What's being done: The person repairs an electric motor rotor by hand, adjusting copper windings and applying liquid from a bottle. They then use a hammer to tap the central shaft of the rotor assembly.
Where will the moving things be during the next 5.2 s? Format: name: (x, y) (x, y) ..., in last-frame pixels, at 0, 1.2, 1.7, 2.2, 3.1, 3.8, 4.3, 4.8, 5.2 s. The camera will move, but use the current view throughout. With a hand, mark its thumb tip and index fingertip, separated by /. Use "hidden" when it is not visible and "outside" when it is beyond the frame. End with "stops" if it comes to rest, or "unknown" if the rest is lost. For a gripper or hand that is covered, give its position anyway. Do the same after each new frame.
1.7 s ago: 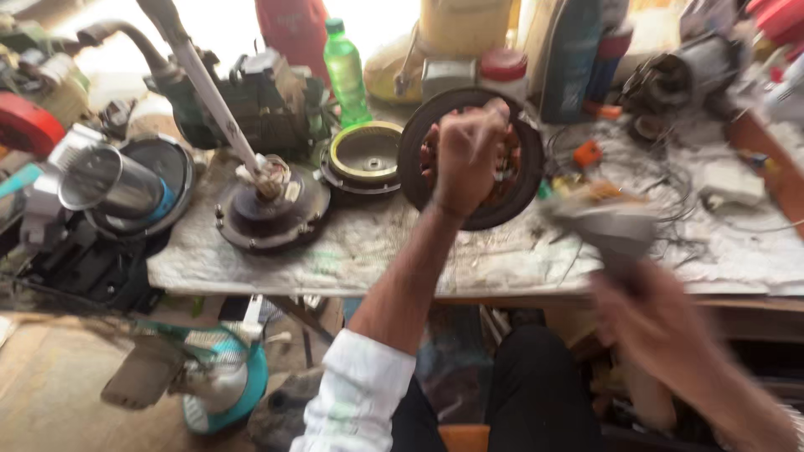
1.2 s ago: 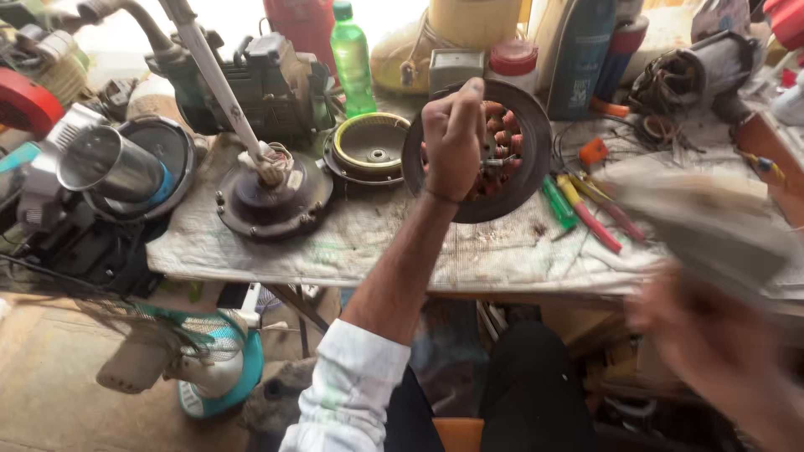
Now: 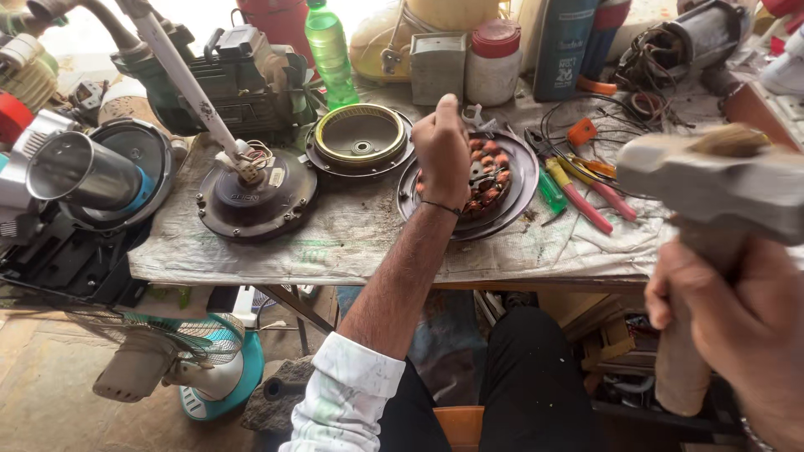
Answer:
round fan motor with copper windings: (467, 182) (487, 198) (486, 194) (501, 190) (478, 125) (475, 125) (474, 124) (478, 138) (470, 121)
hammer with wooden handle: (710, 232) (626, 262) (621, 261) (614, 258) (628, 264) (626, 239) (585, 234) (595, 256) (593, 230)
left hand: (444, 95)/(454, 136) (499, 221)/(440, 212) (503, 196)/(469, 142) (526, 159)/(487, 125) (484, 54)/(496, 88) (490, 74)/(461, 83) (499, 74)/(491, 115) (517, 78)/(498, 118) (491, 75)/(487, 120)
right hand: (671, 255)/(671, 268) (607, 262)/(603, 259) (603, 262)/(600, 262) (595, 262)/(594, 264) (594, 285)/(595, 271) (590, 245)/(598, 242) (578, 256)/(589, 263) (594, 265)/(598, 266) (585, 255)/(584, 255)

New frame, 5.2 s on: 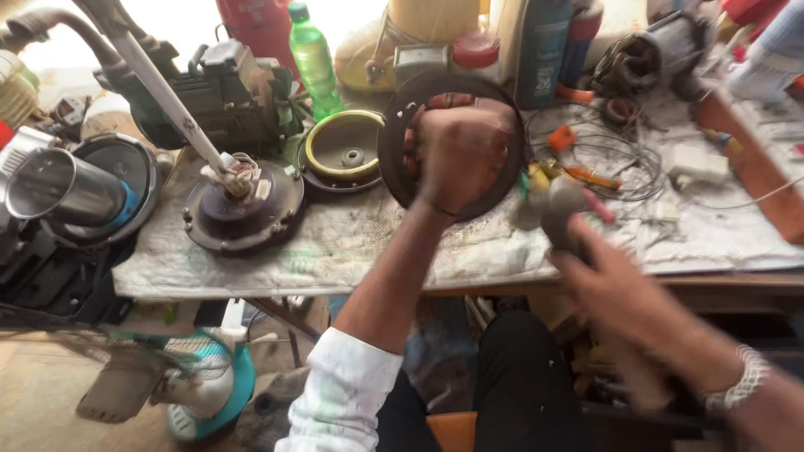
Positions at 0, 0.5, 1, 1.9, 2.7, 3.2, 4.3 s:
round fan motor with copper windings: (450, 147) (458, 173) (450, 164) (449, 166) (462, 148) (454, 164) (462, 192)
hammer with wooden handle: (573, 245) (585, 275) (630, 262) (624, 265) (579, 253) (604, 263) (709, 255)
left hand: (467, 104)/(466, 145) (486, 113)/(471, 138) (455, 107)/(455, 153) (451, 109)/(452, 155) (459, 96)/(462, 145) (477, 112)/(480, 140) (438, 122)/(439, 165)
right hand: (567, 270)/(566, 270) (591, 291)/(586, 281) (596, 286)/(595, 289) (587, 288)/(594, 291) (582, 277)/(581, 271) (591, 281)/(587, 267) (659, 272)/(659, 277)

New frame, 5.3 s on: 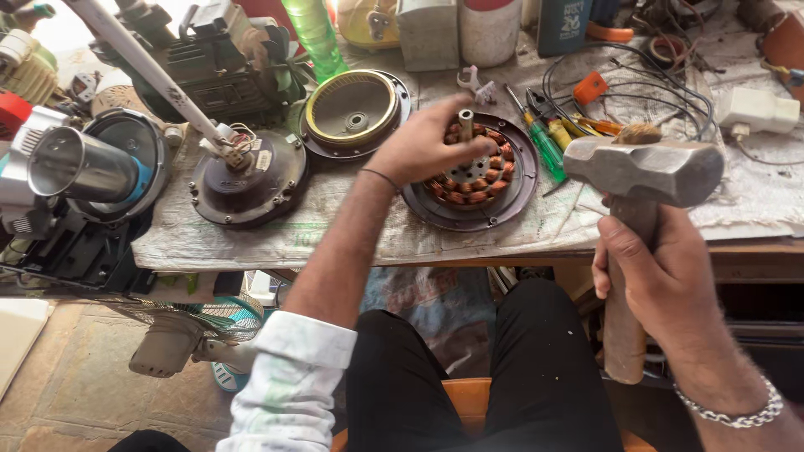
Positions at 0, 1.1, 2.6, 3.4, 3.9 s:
round fan motor with copper windings: (469, 172) (438, 110) (457, 132) (456, 98) (456, 142)
hammer with wooden handle: (634, 216) (641, 233) (711, 279) (641, 237) (637, 246)
left hand: (492, 148)/(468, 98) (416, 90)/(476, 113) (435, 32)/(444, 93) (474, 32)/(474, 75) (473, 57)/(467, 113)
right hand: (610, 224)/(610, 223) (618, 238)/(619, 235) (654, 260)/(653, 254) (611, 260)/(616, 248) (617, 259)/(627, 268)

